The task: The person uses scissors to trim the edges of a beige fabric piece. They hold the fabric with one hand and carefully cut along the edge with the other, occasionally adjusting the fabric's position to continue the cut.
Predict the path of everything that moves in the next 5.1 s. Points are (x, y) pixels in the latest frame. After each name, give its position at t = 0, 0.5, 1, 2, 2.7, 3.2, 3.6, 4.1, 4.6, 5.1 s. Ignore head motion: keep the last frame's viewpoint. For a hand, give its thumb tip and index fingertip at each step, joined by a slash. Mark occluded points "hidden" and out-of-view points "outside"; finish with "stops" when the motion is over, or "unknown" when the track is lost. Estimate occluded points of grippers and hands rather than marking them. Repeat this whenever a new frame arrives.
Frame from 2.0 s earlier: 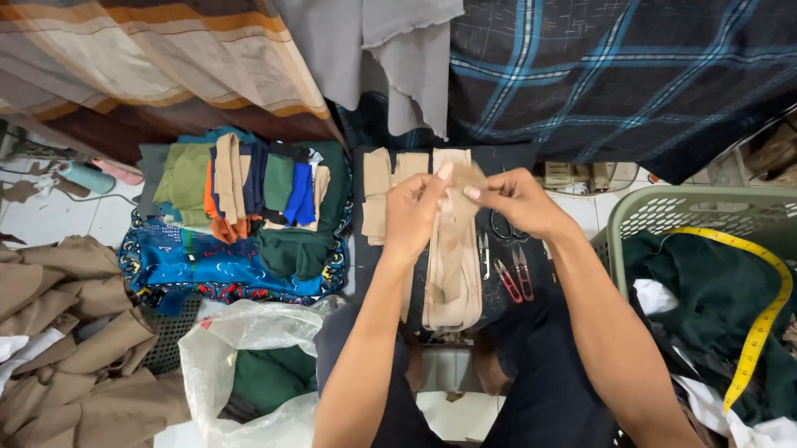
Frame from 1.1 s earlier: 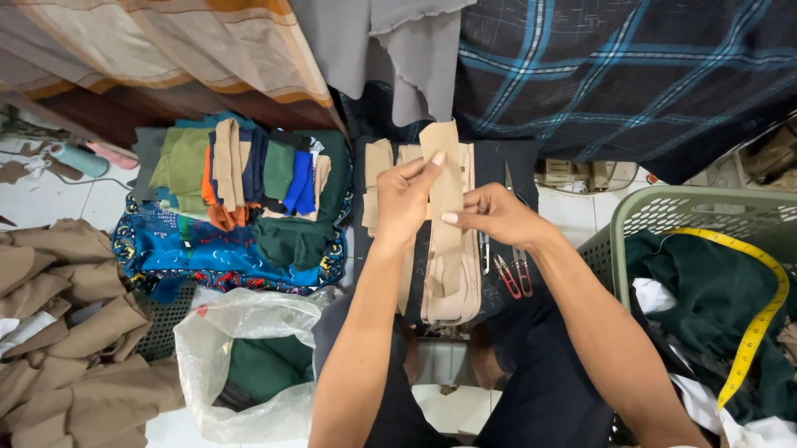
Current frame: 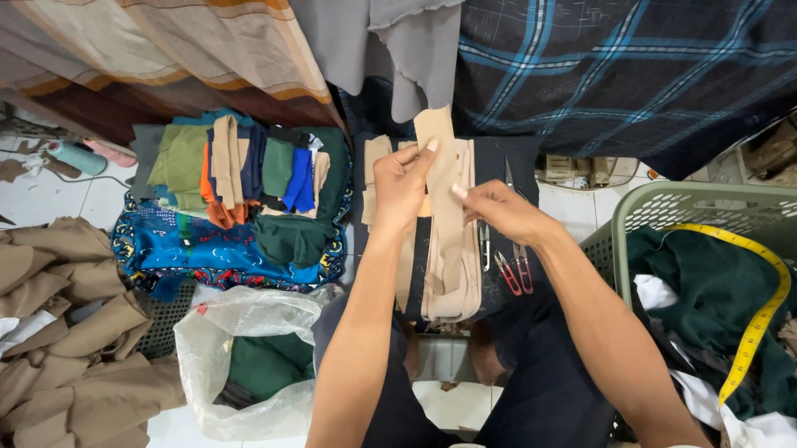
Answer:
beige fabric strip: (442, 177) (447, 173) (461, 185) (447, 181) (455, 172) (465, 159) (468, 156) (472, 153) (456, 168) (469, 154)
black thread snips: (484, 246) (484, 246) (484, 246) (484, 246) (484, 246) (484, 246) (484, 246) (487, 246) (503, 151) (525, 128)
left hand: (433, 145)/(437, 148) (443, 136)/(442, 139) (465, 164)/(464, 163) (444, 138)/(442, 137) (447, 126)/(448, 126) (466, 121)/(461, 119) (479, 135)/(469, 124) (478, 135)/(472, 124) (457, 129)/(462, 118) (465, 119)/(470, 109)
right hand: (458, 194)/(451, 215) (458, 203)/(456, 214) (457, 210)/(451, 200) (449, 241)/(440, 222) (462, 230)/(451, 219) (465, 234)/(455, 226) (475, 243)/(496, 229) (476, 247)/(497, 235) (497, 175)/(496, 174) (479, 198)/(488, 176)

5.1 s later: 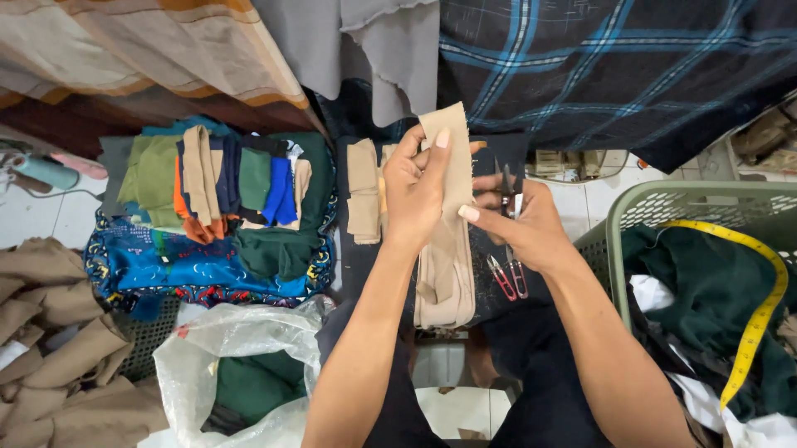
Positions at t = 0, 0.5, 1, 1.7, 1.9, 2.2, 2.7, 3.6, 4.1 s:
beige fabric strip: (453, 168) (454, 162) (447, 159) (496, 188) (502, 189) (501, 179) (492, 184) (496, 182) (484, 186)
black thread snips: (512, 193) (513, 185) (505, 183) (570, 162) (585, 160) (629, 151) (762, 168) (763, 137) (637, 152)
left hand: (446, 133)/(451, 121) (438, 125)/(442, 115) (430, 133)/(432, 119) (500, 209)/(494, 186) (503, 209)/(501, 192) (507, 214)/(508, 199) (476, 156)/(484, 150) (514, 179)/(522, 161) (454, 177)/(466, 187)
right hand: (466, 214)/(474, 188) (461, 236)/(467, 167) (460, 214)/(463, 183) (497, 174)/(504, 165) (506, 169)/(513, 162) (510, 164)/(517, 157) (495, 221)/(496, 207) (519, 171)/(511, 177) (497, 183)/(509, 169)

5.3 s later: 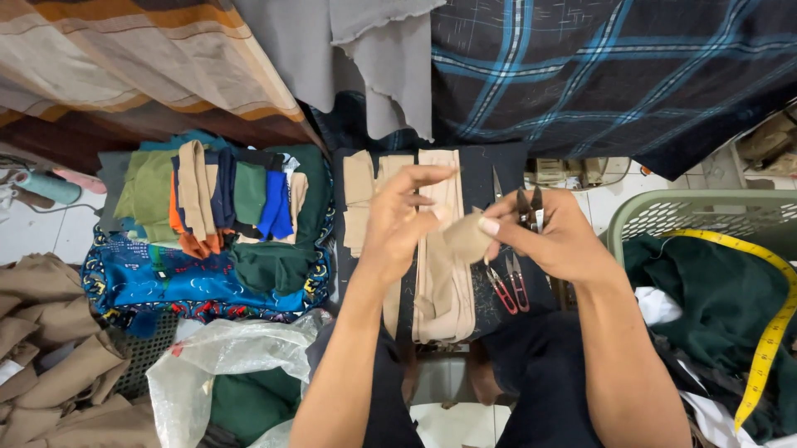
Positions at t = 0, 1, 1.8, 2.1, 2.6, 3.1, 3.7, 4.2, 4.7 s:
beige fabric strip: (463, 239) (454, 208) (440, 214) (431, 215) (437, 224) (440, 228) (439, 229) (441, 229) (445, 232)
black thread snips: (530, 209) (530, 205) (517, 218) (486, 218) stops
left hand: (447, 211)/(449, 170) (472, 223)/(465, 217) (462, 215)/(456, 210) (469, 219)/(453, 203) (472, 233)/(460, 219) (471, 233)/(467, 223) (471, 236)/(469, 223) (472, 236)/(468, 224) (479, 238)/(475, 228)
right hand: (479, 225)/(474, 222) (482, 215)/(485, 212) (535, 196)/(484, 179) (499, 213)/(475, 187) (498, 219)/(482, 203) (494, 228)/(481, 207) stops

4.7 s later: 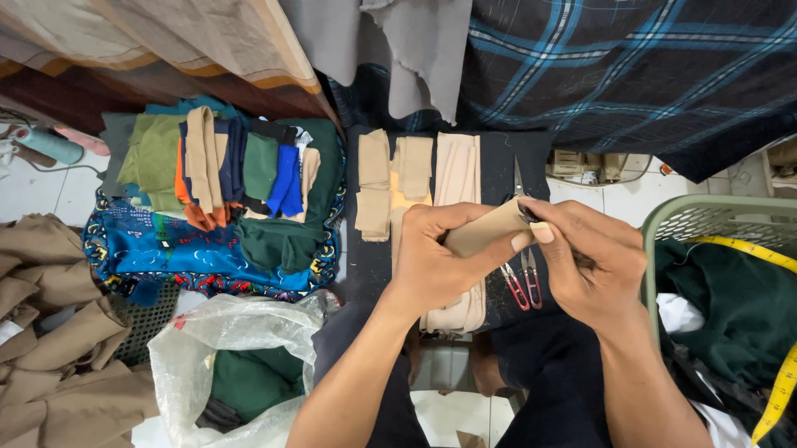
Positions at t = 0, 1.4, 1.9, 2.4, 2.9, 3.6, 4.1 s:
beige fabric strip: (486, 228) (503, 241) (504, 242) (506, 242) (493, 239) (489, 196) (487, 186)
black thread snips: (528, 217) (535, 222) (537, 222) (537, 222) (571, 225) (585, 197) (599, 196)
left hand: (526, 237)/(520, 225) (513, 235)/(525, 230) (518, 238)/(530, 228) (517, 235)/(533, 232) (527, 244)/(520, 247) (551, 221)/(527, 165) (463, 161)/(467, 185)
right hand: (541, 226)/(530, 201) (547, 218)/(528, 211) (548, 216)/(526, 215) (549, 214)/(531, 214) (529, 215)/(530, 239) (550, 186)/(532, 211) (556, 187)/(542, 218)

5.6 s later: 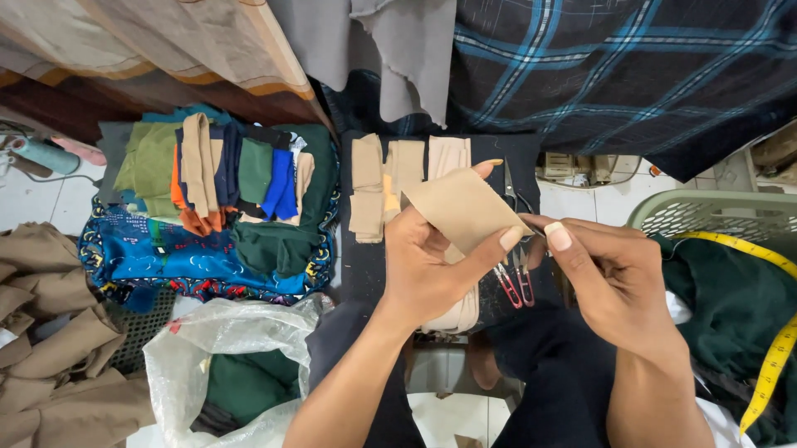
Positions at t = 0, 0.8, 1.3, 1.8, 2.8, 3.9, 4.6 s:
left hand: (512, 235)/(498, 199) (510, 228)/(498, 198) (511, 230)/(494, 186) (512, 230)/(493, 181) (508, 226)/(495, 195) (510, 226)/(493, 193) (509, 226)/(495, 202)
right hand: (553, 231)/(539, 270) (545, 221)/(538, 268) (543, 221)/(548, 272) (544, 221)/(545, 274) (546, 216)/(536, 271) stops

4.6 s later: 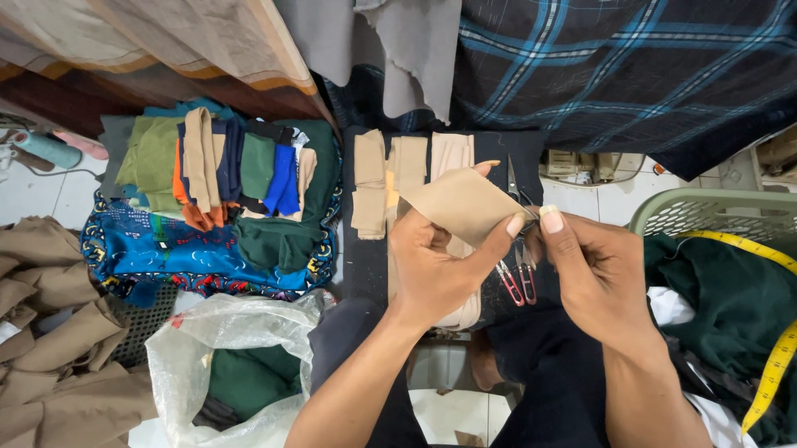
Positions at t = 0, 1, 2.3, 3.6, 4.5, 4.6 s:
black thread snips: (532, 221) (532, 220) (530, 221) (536, 219) (544, 221) (568, 225)
left hand: (515, 223)/(501, 199) (513, 223)/(498, 194) (515, 225)/(498, 188) (523, 228)/(513, 209) (524, 230)/(516, 218) (530, 234)/(525, 211)
right hand: (549, 211)/(544, 269) (550, 210)/(543, 268) (547, 211)/(545, 270) (547, 213)/(561, 271) (567, 211)/(582, 271) (548, 219)/(528, 236)

